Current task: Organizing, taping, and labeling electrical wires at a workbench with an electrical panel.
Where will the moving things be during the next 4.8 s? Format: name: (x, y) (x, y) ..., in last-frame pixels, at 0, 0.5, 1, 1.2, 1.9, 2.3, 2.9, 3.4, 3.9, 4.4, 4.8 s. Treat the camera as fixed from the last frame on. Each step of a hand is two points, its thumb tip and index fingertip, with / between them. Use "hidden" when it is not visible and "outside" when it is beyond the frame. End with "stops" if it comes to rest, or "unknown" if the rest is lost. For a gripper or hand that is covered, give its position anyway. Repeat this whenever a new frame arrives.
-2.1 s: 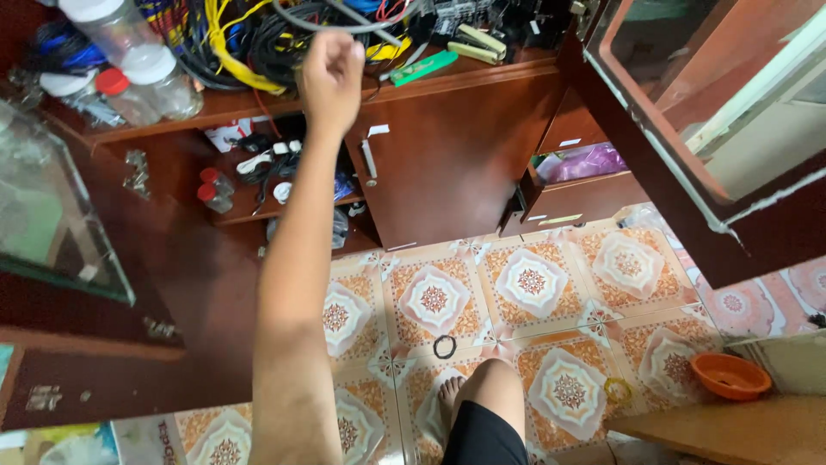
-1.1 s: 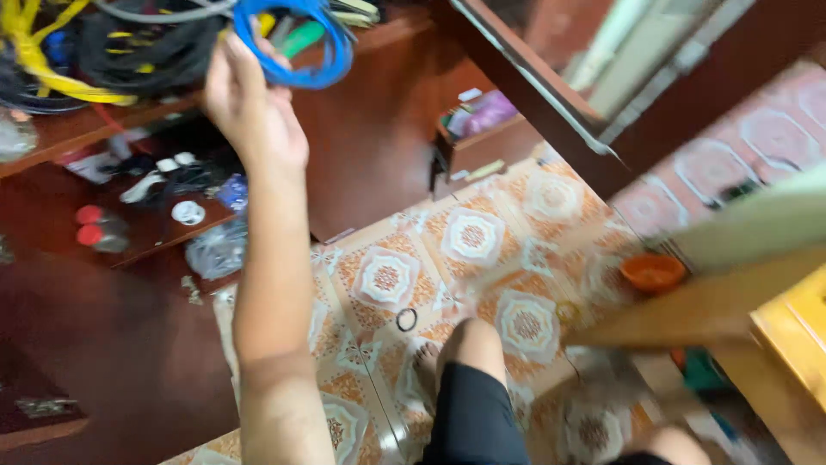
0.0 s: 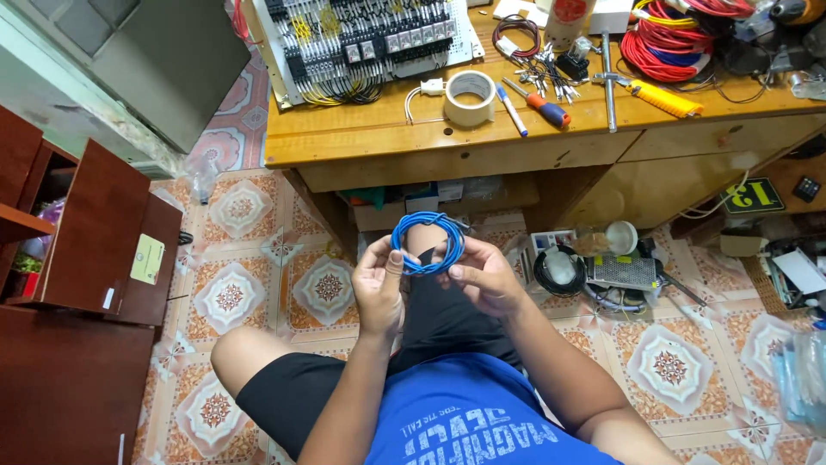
blue electrical wire: (427, 243) (426, 253) (429, 245) (409, 234) (386, 225) (393, 224) (392, 265) (398, 268) (383, 249) (344, 257) (349, 246)
left hand: (396, 251)/(395, 238) (409, 265)/(401, 246) (404, 258)/(401, 243) (387, 242)/(384, 237) (365, 231)/(371, 229) (380, 233)/(381, 229) (375, 247)/(393, 251) (379, 243)/(394, 245) (365, 244)/(378, 243) (325, 257)/(335, 254) (325, 249)/(330, 243)
right hand: (449, 272)/(441, 249) (424, 273)/(426, 246) (446, 242)/(438, 242) (421, 237)/(420, 236) (405, 223)/(407, 217) (399, 229)/(399, 233) (403, 252)/(401, 257) (405, 232)/(401, 242) (379, 265)/(380, 260) (431, 231)/(431, 261) (497, 191)/(467, 208)

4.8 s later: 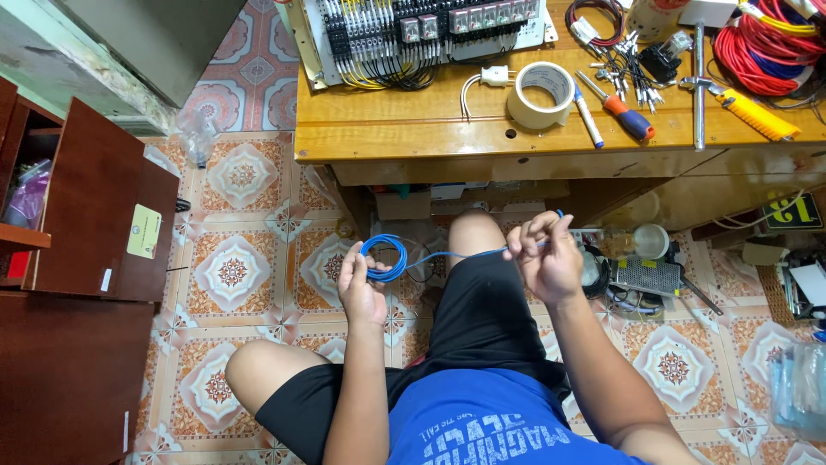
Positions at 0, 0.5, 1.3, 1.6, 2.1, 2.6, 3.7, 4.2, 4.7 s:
blue electrical wire: (387, 257) (396, 246) (410, 251) (407, 261) (425, 262) (417, 267) (249, 274) (301, 313) (248, 268)
left hand: (356, 253)/(360, 245) (356, 245)/(360, 232) (368, 249)/(372, 236) (365, 254)/(372, 241) (394, 256)/(400, 240) (431, 260)/(430, 254) (201, 270)/(204, 269) (121, 318)/(151, 320) (189, 265)/(186, 238)
right hand: (567, 216)/(530, 232) (460, 271)/(464, 242) (431, 292)/(421, 289) (435, 293)/(431, 294) (435, 280)/(439, 268) (440, 274)/(437, 268) unknown

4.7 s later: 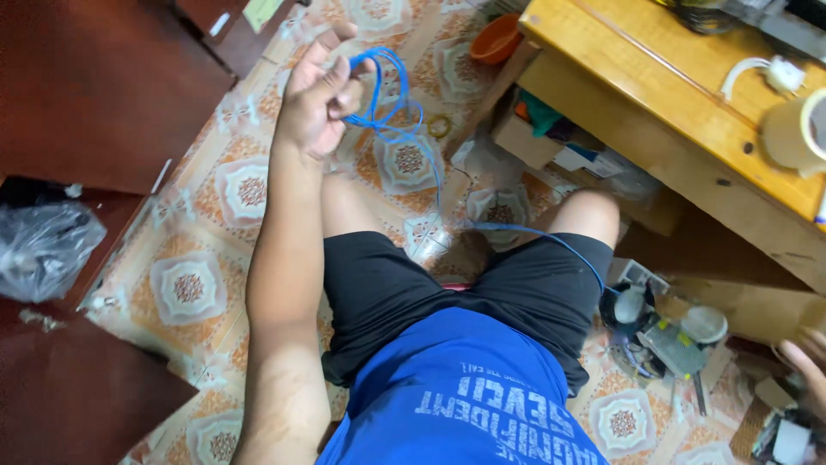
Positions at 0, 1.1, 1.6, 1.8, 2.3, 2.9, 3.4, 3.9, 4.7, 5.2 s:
blue electrical wire: (391, 106) (527, 256) (490, 229) (500, 232) (503, 267) (562, 205) (559, 173) (547, 162) (686, 215) (680, 183)
left hand: (346, 64)/(352, 32) (260, 118)/(258, 120) (146, 75)/(150, 91) (162, 71)/(171, 79) (468, 118)/(479, 114) (561, 158)/(587, 148) (519, 91)/(519, 91) (494, 20)/(476, 14) (458, 7)/(449, 2) (523, 24)/(516, 21)
right hand: (767, 389)/(788, 340) (798, 263)/(780, 258) unknown

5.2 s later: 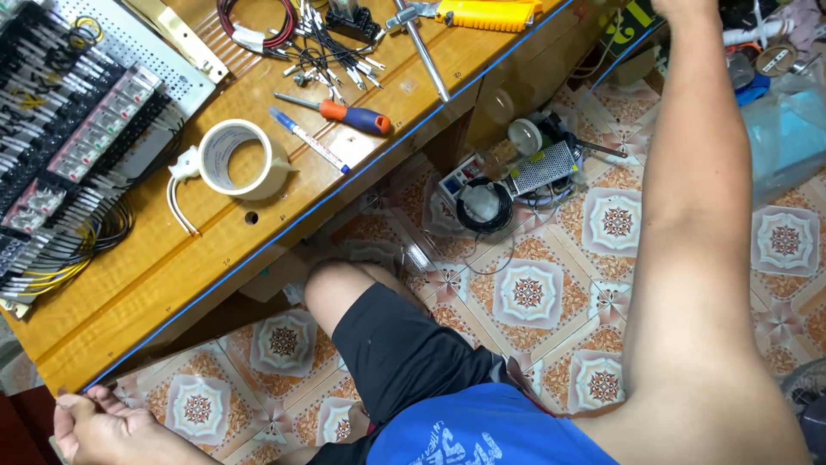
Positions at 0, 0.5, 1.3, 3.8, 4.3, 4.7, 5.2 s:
blue electrical wire: (338, 189) (350, 193) (315, 426) (332, 197) (483, 226) (322, 395) (212, 363)
left hand: (70, 402)/(69, 401) (76, 383)/(62, 397) (300, 403)/(303, 398) (59, 398)/(67, 406) (230, 379)/(230, 371) (333, 390)/(337, 386) (93, 423)/(107, 422)

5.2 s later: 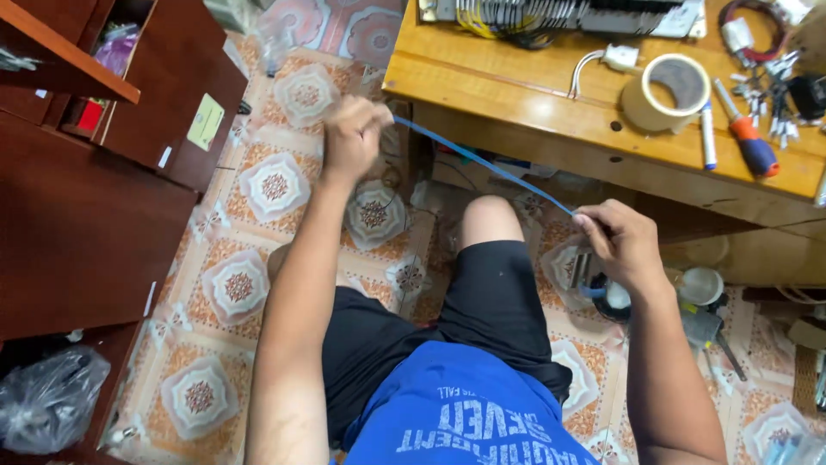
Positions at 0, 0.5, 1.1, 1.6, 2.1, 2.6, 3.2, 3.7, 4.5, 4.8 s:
blue electrical wire: (483, 163) (510, 157) (535, 152) (537, 147) (533, 140) (526, 199) (427, 309) (438, 289) (419, 254) (418, 248)
left hand: (390, 113)/(389, 121) (377, 87)/(379, 92) (360, 95)/(367, 92) (354, 98)/(360, 94) (354, 96)/(361, 91) (370, 181)/(367, 179) (422, 262)/(423, 261) (421, 246)/(422, 243) (377, 248)/(384, 258) (378, 244)/(390, 249)
right hand: (579, 217)/(572, 215) (644, 219)/(638, 216) (702, 202)/(705, 209) (711, 188)/(703, 199) (714, 173)/(717, 187) (679, 224)/(684, 241) (543, 346)/(392, 355) outside (692, 25)/outside outside

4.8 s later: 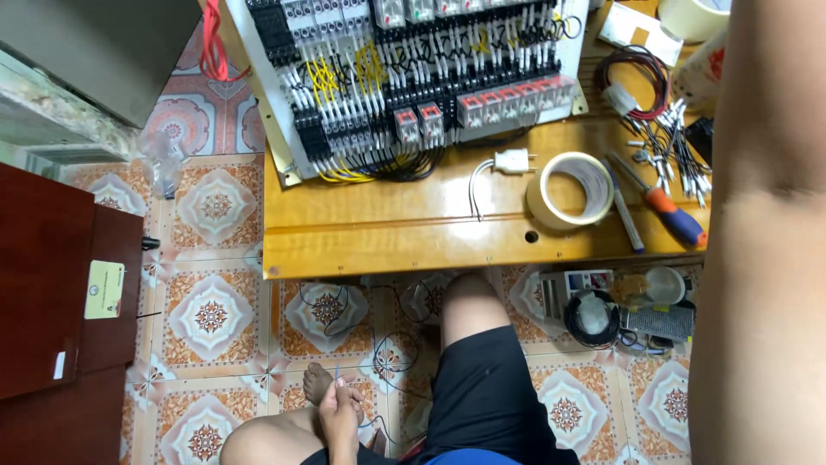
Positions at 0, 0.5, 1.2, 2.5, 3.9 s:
blue electrical wire: (383, 366) (384, 367) (384, 369) (366, 456) outside
left hand: (339, 380)/(354, 379) (347, 377)/(363, 376) (357, 375)/(371, 377) outside/(336, 458) outside/(374, 434)
right hand: (555, 75)/(549, 57) (579, 97)/(574, 86) (603, 112)/(596, 107) (396, 458)/(390, 452) outside

